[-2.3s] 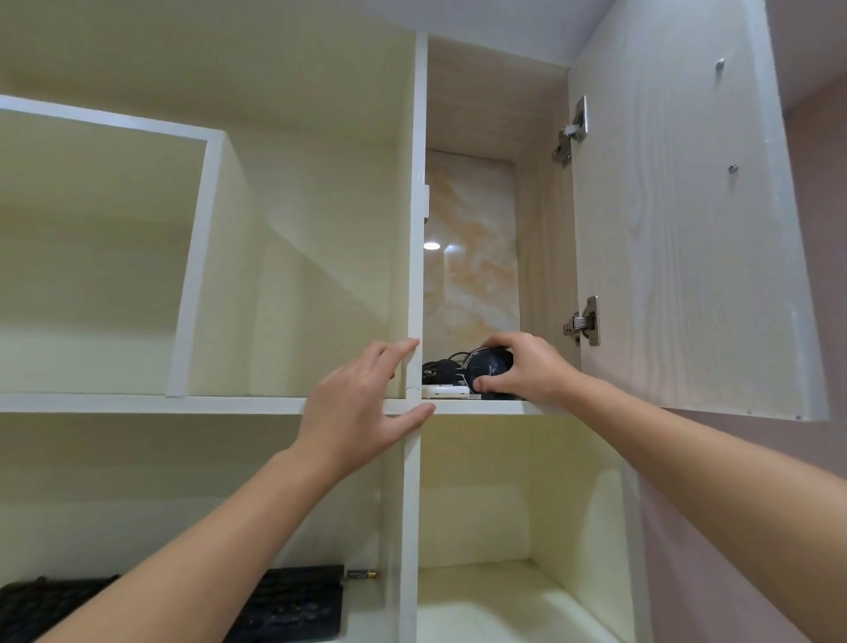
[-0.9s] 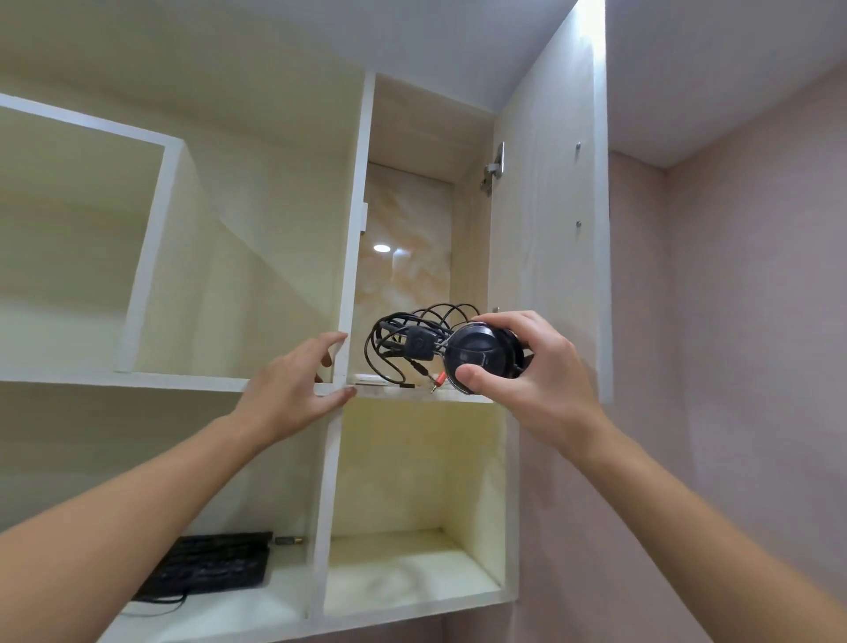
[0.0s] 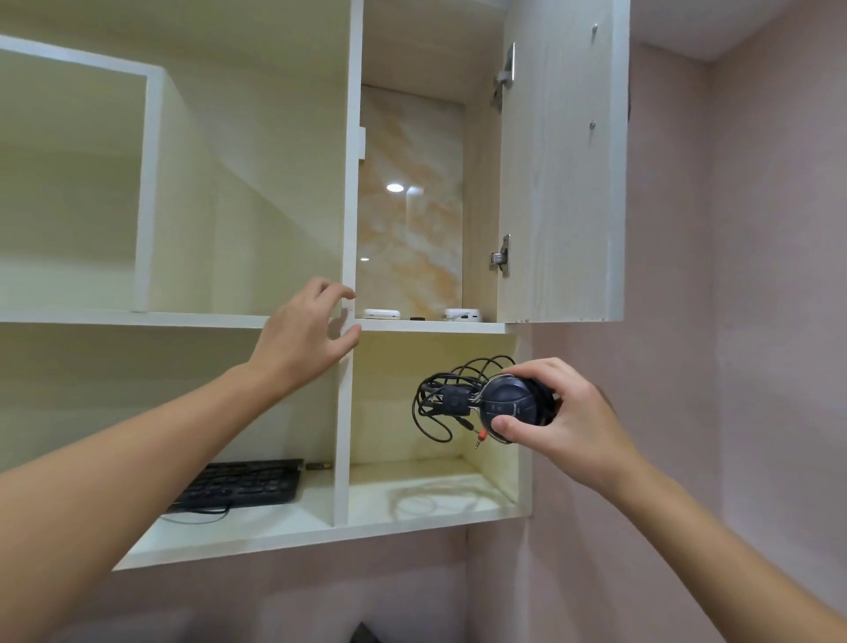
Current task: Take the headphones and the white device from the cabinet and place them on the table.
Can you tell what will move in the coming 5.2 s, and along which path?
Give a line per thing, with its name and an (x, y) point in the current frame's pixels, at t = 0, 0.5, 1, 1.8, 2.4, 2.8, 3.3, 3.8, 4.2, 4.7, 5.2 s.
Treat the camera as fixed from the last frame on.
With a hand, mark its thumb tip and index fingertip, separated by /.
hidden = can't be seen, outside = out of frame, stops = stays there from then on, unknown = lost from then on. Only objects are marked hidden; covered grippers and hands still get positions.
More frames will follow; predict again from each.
black wired headphones: (490, 402) (473, 414) (479, 409) (479, 422) outside outside outside outside outside outside outside
flat white device with grey label: (381, 314) (381, 314) (389, 315) (377, 287) outside outside hidden hidden outside outside outside
left hand: (357, 325)/(351, 298) (404, 324)/(404, 298) (424, 325)/(399, 313) (376, 278)/(380, 268) outside outside unknown
right hand: (494, 425)/(500, 383) (484, 435)/(484, 396) (489, 427)/(492, 392) (491, 441)/(493, 403) outside outside outside outside outside outside outside

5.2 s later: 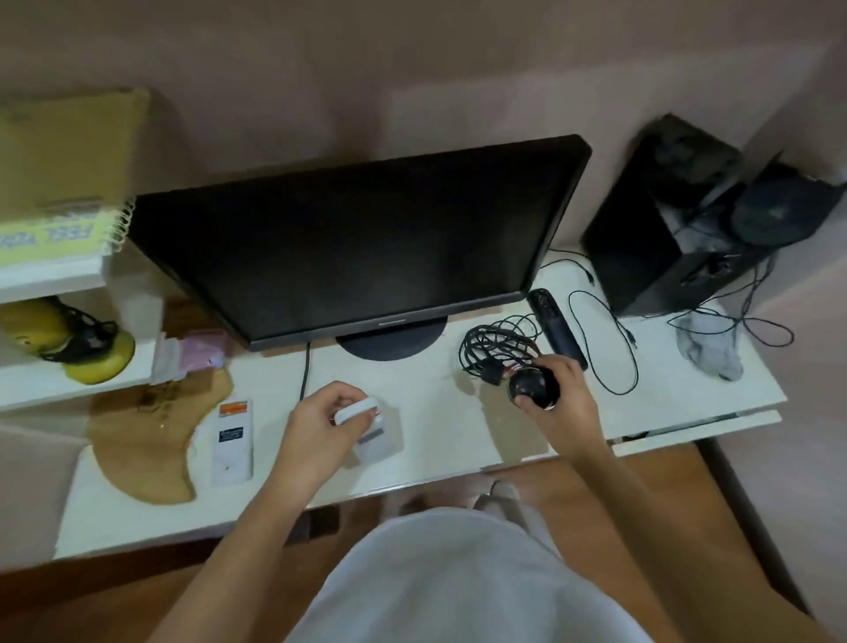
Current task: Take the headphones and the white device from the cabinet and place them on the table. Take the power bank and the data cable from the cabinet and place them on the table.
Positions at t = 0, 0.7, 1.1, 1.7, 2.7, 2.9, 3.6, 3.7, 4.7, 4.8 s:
black wired headphones: (516, 369) (523, 360) (516, 357) (514, 361) (518, 349) stops
flat white device with grey label: (368, 427) (400, 404) (441, 384) (455, 385) (459, 376) stops
left hand: (373, 408)/(372, 405) (405, 379)/(400, 372) (447, 359)/(442, 358) (455, 375)/(450, 345) (460, 410)/(443, 394) (449, 441)/(435, 430) (462, 558)/(437, 525) (487, 580)/(464, 543) outside outside
right hand: (519, 405)/(533, 367) (515, 391)/(541, 367) (510, 392)/(538, 361) (514, 392)/(536, 363) (531, 403)/(541, 365) (529, 422)/(534, 380) (571, 527)/(573, 492) (593, 591)/(598, 550) outside outside

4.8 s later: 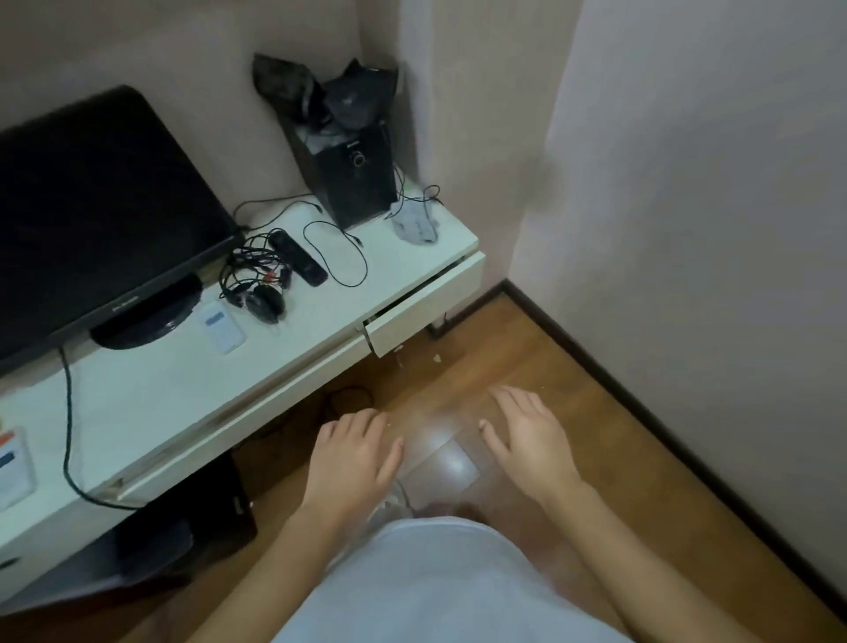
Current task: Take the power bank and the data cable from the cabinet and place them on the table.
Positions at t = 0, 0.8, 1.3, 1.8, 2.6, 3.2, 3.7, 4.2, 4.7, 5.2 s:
left hand: (396, 437)/(387, 426) (431, 281)/(419, 278) (381, 143)/(354, 146) outside unknown
right hand: (486, 421)/(494, 393) (514, 310)/(521, 289) (443, 114)/(438, 91) outside unknown

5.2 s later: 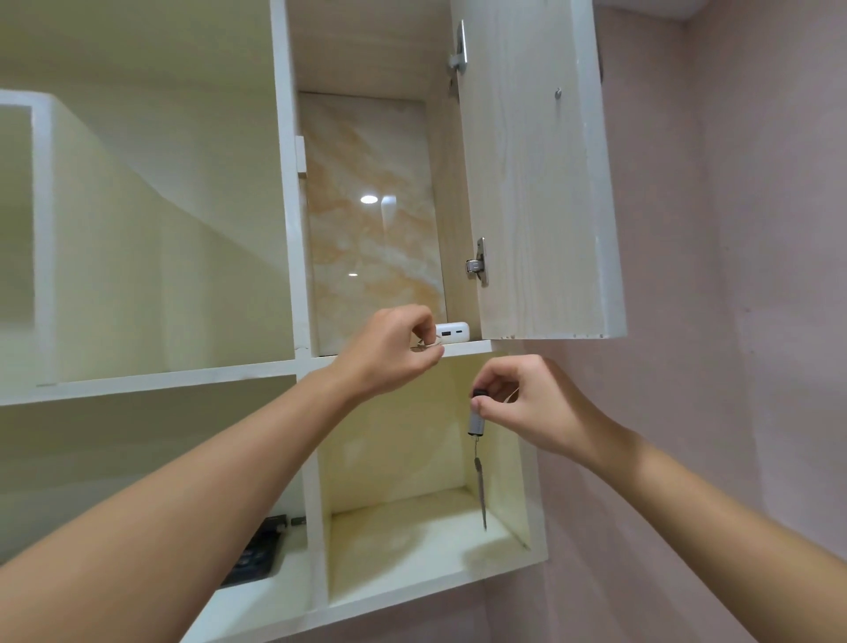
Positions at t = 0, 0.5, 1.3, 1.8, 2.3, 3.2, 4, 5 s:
white power bank with loop strap: (449, 333) (450, 331) (435, 332) (429, 333) (432, 330) outside hidden outside
small silver USB data cable with grey strap: (476, 416) (480, 409) (489, 418) (488, 420) (491, 417) outside outside outside
left hand: (439, 348)/(428, 347) (470, 337)/(460, 313) (431, 347)/(424, 320) (434, 351)/(423, 329) (418, 349)/(420, 324) outside unknown
right hand: (476, 402)/(475, 403) (481, 393)/(480, 396) (489, 404)/(490, 406) (488, 408)/(489, 409) (493, 402)/(494, 403) outside outside outside

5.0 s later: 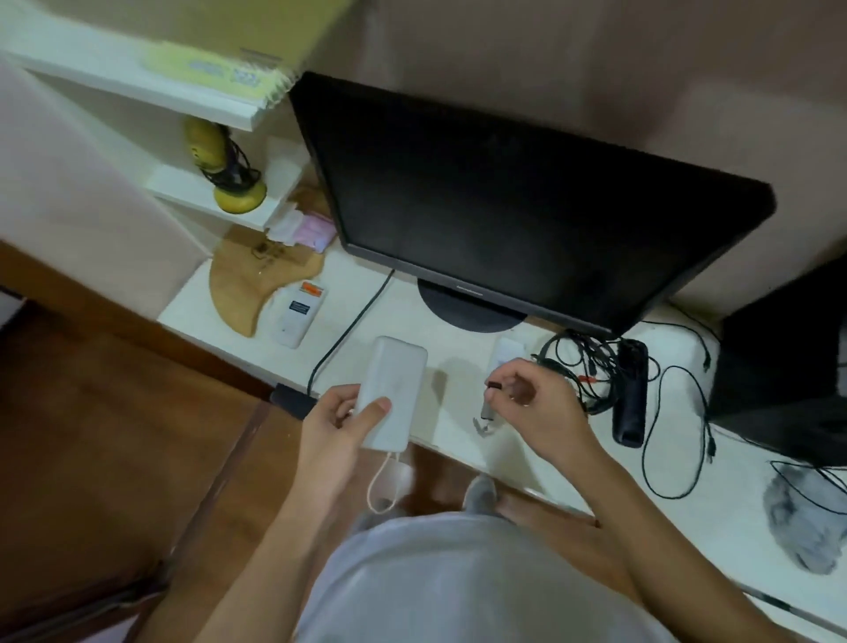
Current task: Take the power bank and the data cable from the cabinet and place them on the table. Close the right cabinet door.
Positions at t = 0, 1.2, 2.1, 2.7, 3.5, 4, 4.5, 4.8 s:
white power bank with loop strap: (390, 394) (405, 360) (413, 349) (413, 348) (421, 340) stops
small silver USB data cable with grey strap: (490, 404) (458, 410) (459, 360) stops
left hand: (385, 403)/(375, 395) (398, 357)/(392, 356) (407, 352)/(401, 344) (409, 380)/(404, 330) (379, 370)/(381, 362) (315, 425)/(313, 406) (359, 486)/(368, 457) outside/(433, 633)
right hand: (487, 394)/(488, 390) (460, 402)/(461, 398) (463, 358)/(460, 348) (454, 381)/(459, 357) (442, 409)/(451, 383) (402, 417)/(412, 403) (420, 549)/(451, 523) outside

